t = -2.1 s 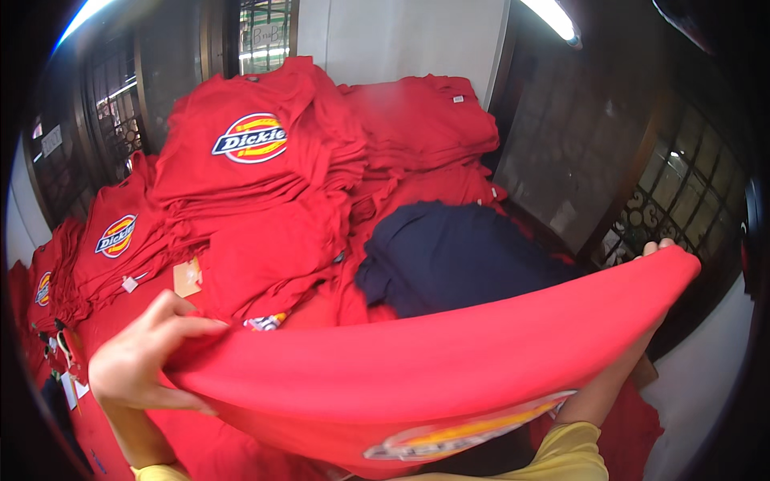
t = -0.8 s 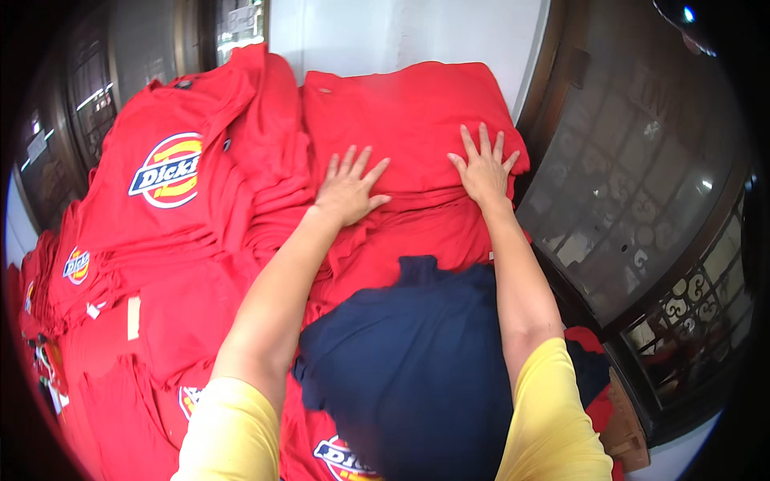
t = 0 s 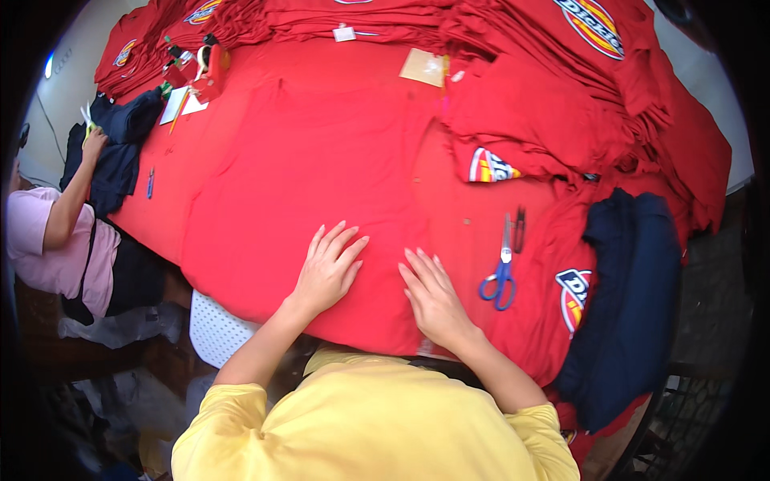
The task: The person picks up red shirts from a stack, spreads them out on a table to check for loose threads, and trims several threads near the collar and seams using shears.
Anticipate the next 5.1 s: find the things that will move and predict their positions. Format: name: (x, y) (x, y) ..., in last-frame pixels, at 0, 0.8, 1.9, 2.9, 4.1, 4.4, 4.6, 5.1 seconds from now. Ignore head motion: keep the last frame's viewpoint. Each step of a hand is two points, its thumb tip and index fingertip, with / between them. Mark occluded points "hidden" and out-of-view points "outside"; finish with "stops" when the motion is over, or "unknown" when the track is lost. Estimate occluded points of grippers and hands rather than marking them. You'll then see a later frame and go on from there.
red sleeveless shirt: (315, 210) (334, 207) (329, 236) (320, 244) (331, 240) (328, 236) (323, 237) (314, 230)
black thread snips: (520, 230) (520, 230) (520, 230) (520, 230) (520, 230) (526, 222) (523, 214) (290, 182)
left hand: (360, 264)/(365, 235) (222, 188)/(210, 184) (276, 183)/(270, 157) (237, 210)/(231, 181) (242, 205)/(251, 200) (240, 194)/(247, 189) (241, 183)/(252, 180) (252, 177)/(264, 175)
right hand: (409, 293)/(407, 265) (422, 217)/(441, 213) (340, 190)/(345, 165) (344, 217)/(334, 202) (484, 218)/(492, 211) (523, 231)/(538, 228) (525, 215)/(536, 216) (310, 195)/(314, 181)

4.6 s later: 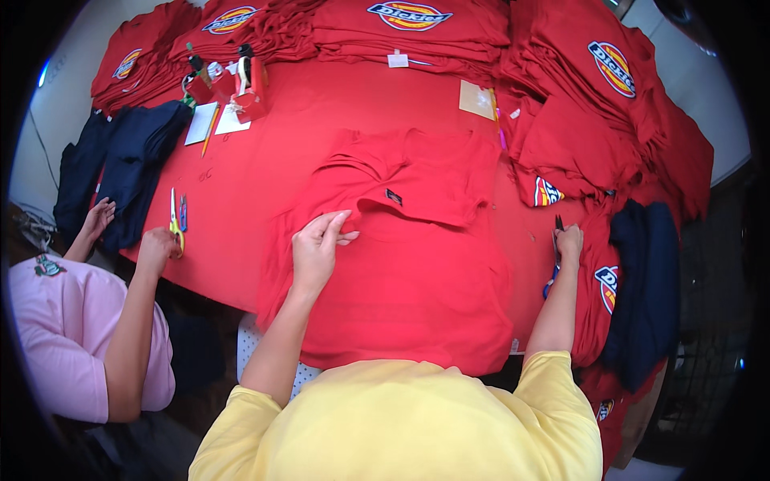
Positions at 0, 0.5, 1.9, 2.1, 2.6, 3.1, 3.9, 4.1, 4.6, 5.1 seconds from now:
red sleeveless shirt: (395, 265) (384, 259) (381, 261) (382, 261) (390, 263) (398, 265) (389, 258) (382, 262) (384, 260) (376, 257)
black thread snips: (559, 227) (401, 215) (392, 231) (380, 250) (546, 232) stops
left hand: (340, 216)/(347, 213) (356, 210)/(362, 208) (365, 259)/(365, 255) (360, 257)/(361, 256) (195, 348)/(193, 349) (323, 178)/(324, 172) (273, 301)/(259, 300) (260, 312)/(247, 312) (286, 305)/(278, 299) (374, 342)/(375, 323)
right hand: (559, 228)/(567, 228) (414, 227)/(413, 213) (382, 241)/(384, 219) (383, 257)/(384, 241) (539, 236)/(546, 228) (476, 191)/(483, 182) (489, 308)/(494, 295) (402, 360)/(399, 324) (414, 362)/(407, 341) (368, 231)/(357, 221)

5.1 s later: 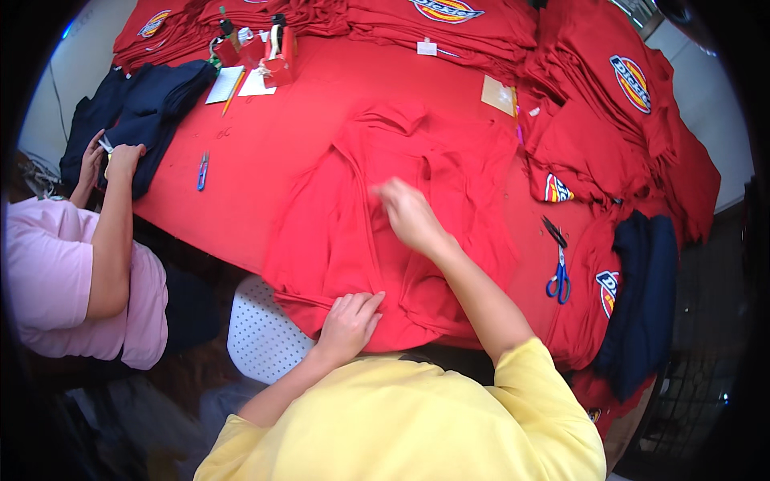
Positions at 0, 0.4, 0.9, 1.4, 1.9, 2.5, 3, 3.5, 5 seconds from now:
red sleeveless shirt: (385, 234) (372, 243) (381, 238) (393, 240) (391, 264) (392, 204) (389, 204) (393, 188) (402, 225)
left hand: (377, 317)/(381, 296) (362, 327)/(365, 320) (349, 322)/(350, 315) (322, 311)/(315, 305) (141, 172)/(165, 156) (264, 250)/(267, 236) (240, 265)/(248, 249) (242, 232)/(243, 243) (379, 351)/(381, 345)
right hand: (383, 202)/(374, 191) (399, 125)/(394, 121) (414, 127)/(411, 122) (439, 316)/(445, 306) (638, 233)/(618, 212) (507, 275)/(518, 267) (506, 303)/(508, 296) (523, 249)/(524, 255) (382, 276)/(378, 260)

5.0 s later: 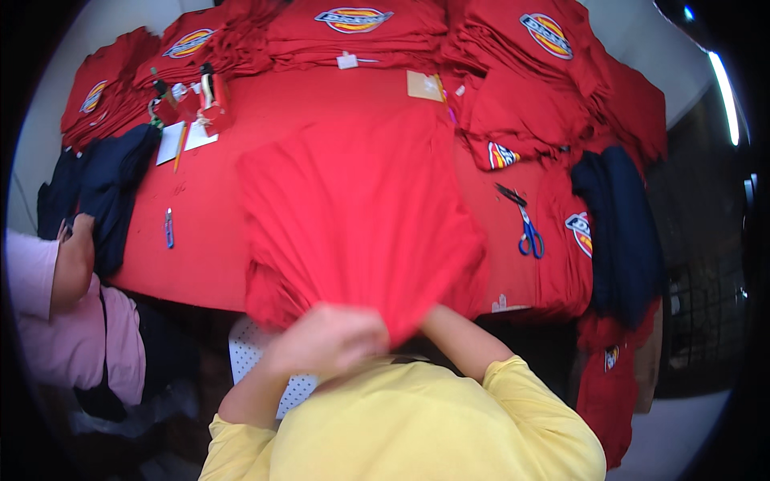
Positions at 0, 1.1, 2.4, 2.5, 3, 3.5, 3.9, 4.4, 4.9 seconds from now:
red sleeveless shirt: (361, 228) (399, 320) (584, 281) (544, 272) (476, 244) (567, 253) (559, 232) stops
black thread snips: (510, 195) (510, 195) (510, 195) (510, 195) (510, 195) (510, 195) (506, 196) (431, 97) (458, 146)
blue-handled scissors: (529, 232) (529, 232) (529, 232) (529, 232) (529, 232) (529, 232) (541, 240) (452, 140) (473, 187)
left hand: (369, 344)/(368, 338) (360, 302)/(360, 275) (499, 371)/(517, 332) (493, 370)/(502, 327) (478, 235)/(470, 222) (528, 254)/(527, 231) (344, 229)/(329, 205) (331, 237)/(307, 213) (317, 198)/(300, 186)
right hand: (356, 281)/(349, 267) (464, 266)/(433, 265) (645, 183)/(639, 178) (599, 172)/(592, 169) (490, 220)/(476, 197) (606, 186)/(621, 180) (503, 213)/(509, 199) (434, 110)/(436, 102) (465, 160)/(466, 147)

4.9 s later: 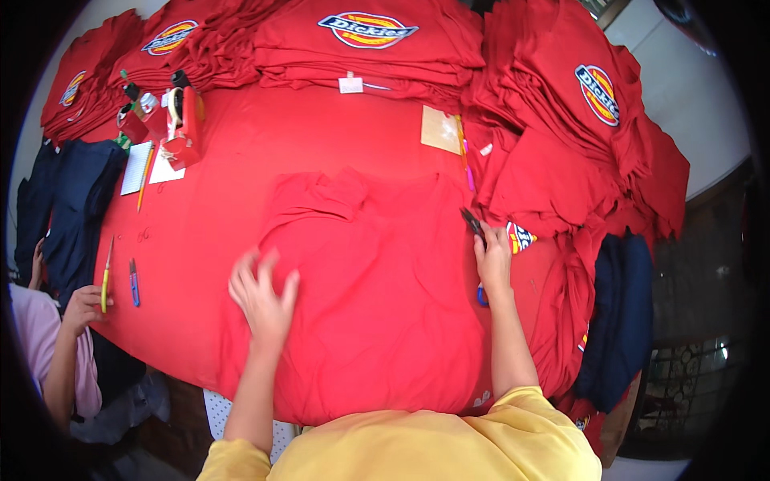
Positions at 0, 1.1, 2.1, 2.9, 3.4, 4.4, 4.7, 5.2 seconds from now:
red sleeveless shirt: (361, 301) (337, 299) (330, 314) (311, 333) (333, 325) (356, 315) (330, 323) (344, 375)
black thread snips: (473, 224) hidden (460, 254) stops
left hand: (297, 277)/(277, 260) (238, 199)/(249, 196) (228, 280)/(225, 250) (205, 329)/(198, 320) (291, 412)/(294, 403) (358, 205)/(351, 187) (215, 310)/(188, 292) (155, 391)/(160, 387)
right hand: (476, 235)/(481, 220) (443, 196)/(440, 188) (412, 241)/(415, 242) (416, 193)/(408, 192) (464, 301)/(455, 297) (445, 347)/(446, 340) (407, 398)/(413, 383) (520, 385)/(520, 383)

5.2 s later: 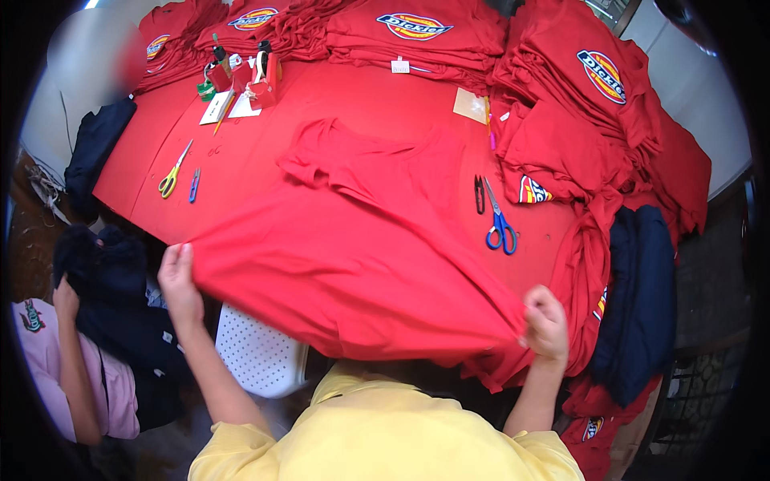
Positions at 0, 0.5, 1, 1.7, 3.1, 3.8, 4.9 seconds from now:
red sleeveless shirt: (361, 259) (378, 196) (368, 184) (375, 149) (356, 214) (392, 196) (409, 269)
left hand: (184, 247)/(190, 246) (222, 135)/(204, 111) (296, 210)/(275, 186) (267, 172)/(258, 169) (382, 257)/(384, 240) (374, 165)/(369, 151) (231, 165)/(255, 159)
right hand: (528, 304)/(528, 306) (549, 167)/(551, 141) (420, 259)/(439, 224) (493, 220)/(489, 210) (402, 279)/(404, 277) (438, 238)/(423, 226) (579, 213)/(544, 217)

